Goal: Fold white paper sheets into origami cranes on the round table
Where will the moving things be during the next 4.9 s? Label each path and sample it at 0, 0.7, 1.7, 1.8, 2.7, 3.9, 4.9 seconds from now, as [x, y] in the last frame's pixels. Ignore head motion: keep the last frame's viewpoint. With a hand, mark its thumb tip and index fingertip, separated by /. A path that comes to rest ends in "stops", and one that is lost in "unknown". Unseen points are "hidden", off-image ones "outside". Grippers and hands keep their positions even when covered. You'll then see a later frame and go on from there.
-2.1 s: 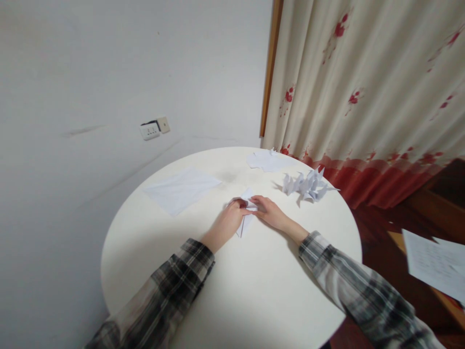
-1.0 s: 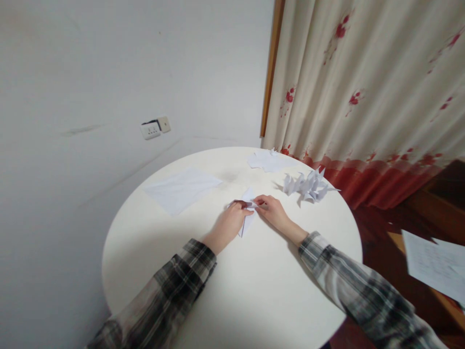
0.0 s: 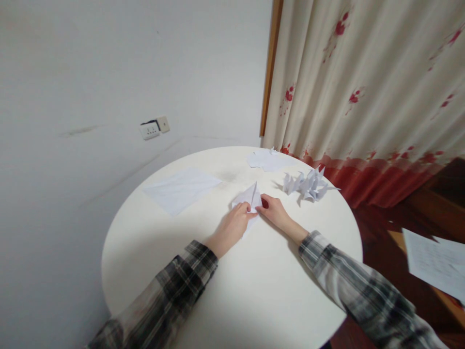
partly folded white origami paper: [249, 204] [249, 205] [246, 225] stops
right hand: [259, 207]/[260, 208] [258, 205]/[260, 210] [253, 211]/[258, 220] [252, 212]/[258, 221] [252, 214]/[261, 221] [252, 212]/[258, 221] [253, 211]/[255, 219]

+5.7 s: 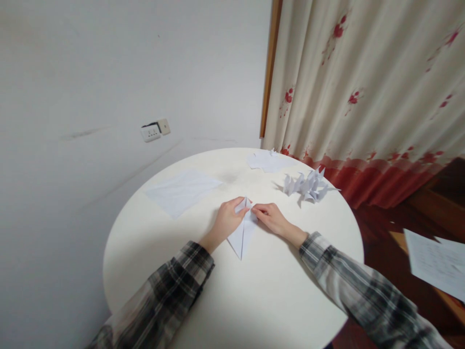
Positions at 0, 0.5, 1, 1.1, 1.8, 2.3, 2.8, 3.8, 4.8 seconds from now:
left hand: [248, 208]/[252, 205] [246, 207]/[248, 204] [247, 209]/[249, 200] [247, 209]/[249, 200] [247, 209]/[249, 200] [247, 209]/[249, 200] [248, 209]/[251, 200] [241, 205]/[242, 196] [245, 207]/[245, 206]
right hand: [252, 210]/[256, 221] [253, 212]/[249, 213] [255, 211]/[250, 212] [255, 210]/[251, 211] [255, 209]/[252, 210] [255, 208]/[252, 210] [255, 208]/[253, 210] [256, 216]/[251, 210] [254, 218]/[254, 217]

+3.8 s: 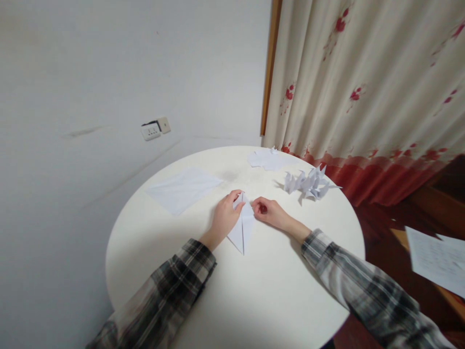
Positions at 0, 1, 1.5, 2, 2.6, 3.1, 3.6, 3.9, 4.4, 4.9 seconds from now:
partly folded white origami paper: [243, 222] [244, 222] [242, 225] [242, 225] [245, 215] [248, 213] stops
left hand: [242, 203]/[243, 194] [246, 205]/[246, 204] [249, 203]/[251, 204] [248, 201]/[250, 202] [244, 204]/[244, 196] [241, 209]/[244, 198] stops
right hand: [257, 214]/[252, 208] [255, 216]/[255, 215] [254, 218]/[254, 219] [254, 218]/[254, 219] [259, 214]/[258, 214] [256, 212]/[257, 212] stops

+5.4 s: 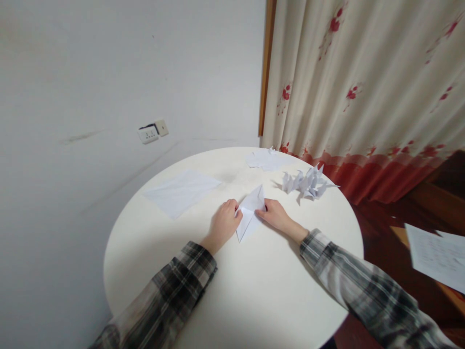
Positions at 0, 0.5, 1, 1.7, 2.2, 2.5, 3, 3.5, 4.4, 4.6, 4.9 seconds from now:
partly folded white origami paper: [249, 211] [251, 212] [251, 209] [251, 209] [251, 208] [252, 208] [251, 209] [251, 209] [251, 221] stops
left hand: [237, 210]/[238, 212] [243, 214]/[246, 215] [244, 215]/[246, 216] [246, 216]/[247, 217] [246, 217]/[248, 217] [244, 217]/[246, 219] [245, 216]/[245, 220] [246, 216]/[247, 220] [245, 215]/[245, 212] [246, 215]/[245, 215] [246, 214]/[243, 217]

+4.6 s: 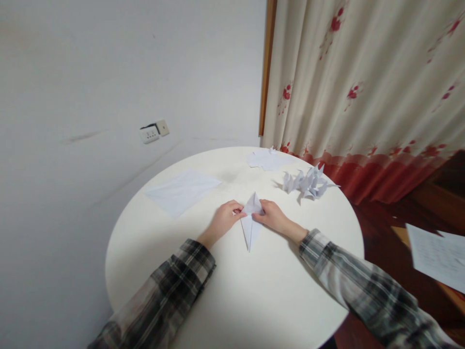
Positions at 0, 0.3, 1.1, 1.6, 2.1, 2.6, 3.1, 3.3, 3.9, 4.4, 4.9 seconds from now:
left hand: [246, 214]/[245, 214] [246, 213]/[243, 216] [248, 218]/[245, 217] [252, 229]/[247, 225] [251, 236]/[246, 233] [252, 240]/[246, 236] [254, 245]/[247, 239] [254, 232]/[247, 230] [249, 217]/[245, 218] [249, 213]/[245, 219] [250, 213]/[246, 215]

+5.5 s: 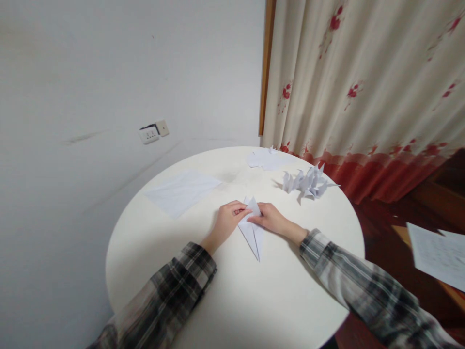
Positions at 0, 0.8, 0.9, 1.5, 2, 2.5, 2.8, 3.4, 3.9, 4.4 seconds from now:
partly folded white origami paper: [251, 227] [252, 227] [252, 227] [252, 228] [252, 228] [252, 228] [252, 229] [251, 228] [252, 222] [252, 215]
left hand: [252, 211]/[250, 214] [253, 208]/[255, 210] [253, 208]/[255, 210] [255, 208]/[256, 210] [255, 209]/[255, 212] [255, 209]/[253, 215] [255, 208]/[253, 215] [249, 203]/[250, 199] [247, 215]/[249, 206] [246, 214]/[251, 202]
right hand: [248, 220]/[248, 216] [247, 220]/[249, 216] [247, 220]/[248, 215] [246, 220]/[246, 216] [246, 219]/[246, 216] [246, 219]/[248, 217] [246, 218]/[249, 218] [248, 220]/[252, 218] [251, 217]/[252, 212] [256, 211]/[254, 197]

